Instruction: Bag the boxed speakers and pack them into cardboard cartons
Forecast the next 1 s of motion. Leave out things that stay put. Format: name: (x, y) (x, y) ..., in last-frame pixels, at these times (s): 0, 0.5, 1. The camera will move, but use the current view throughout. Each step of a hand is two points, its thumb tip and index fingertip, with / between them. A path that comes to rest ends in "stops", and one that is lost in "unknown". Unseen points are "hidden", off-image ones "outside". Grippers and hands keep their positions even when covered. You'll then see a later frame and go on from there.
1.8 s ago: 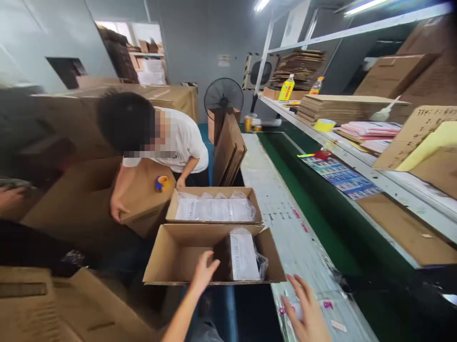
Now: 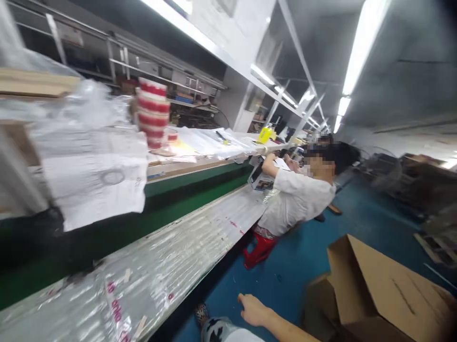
right hand: (238, 285)/(240, 276) (222, 226)/(222, 224) (231, 136)/(231, 136)

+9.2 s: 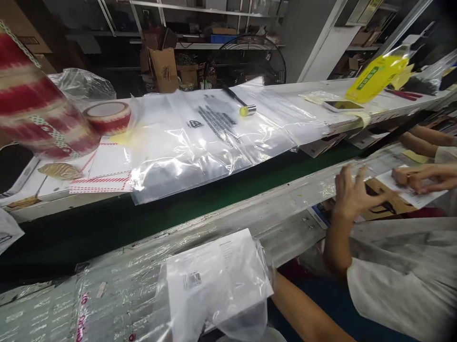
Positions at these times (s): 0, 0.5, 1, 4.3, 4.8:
white Thunder Trail Pro speaker box: (218, 283) (215, 266) (191, 276) hidden hidden
clear plastic bag: (214, 290) (217, 262) (191, 282) hidden hidden
clear plastic bag: hidden hidden hidden (193, 138) (272, 163)

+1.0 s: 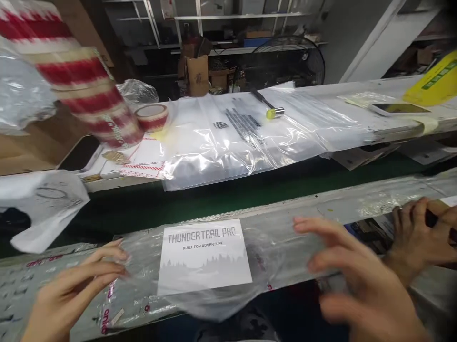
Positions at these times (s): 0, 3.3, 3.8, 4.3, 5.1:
clear plastic bag: hidden (219, 137) (294, 163) (223, 215) outside
left hand: (113, 271)/(115, 273) (259, 192)/(279, 181) unknown
right hand: (295, 286)/(283, 260) (260, 114)/(258, 118) (260, 213)/(250, 201) unknown

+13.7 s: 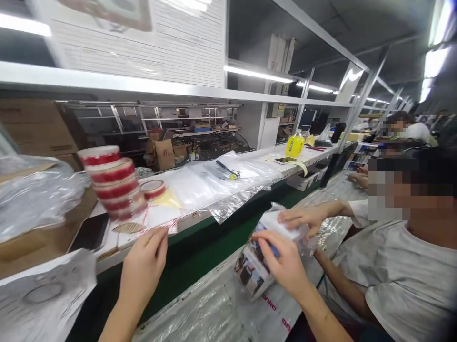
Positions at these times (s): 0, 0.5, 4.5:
speaker box in clear plastic bag: (270, 253) (277, 228) hidden
left hand: (167, 238)/(170, 230) (250, 231)/(246, 219) unknown
right hand: (260, 239)/(251, 238) (283, 264)/(275, 259) unknown

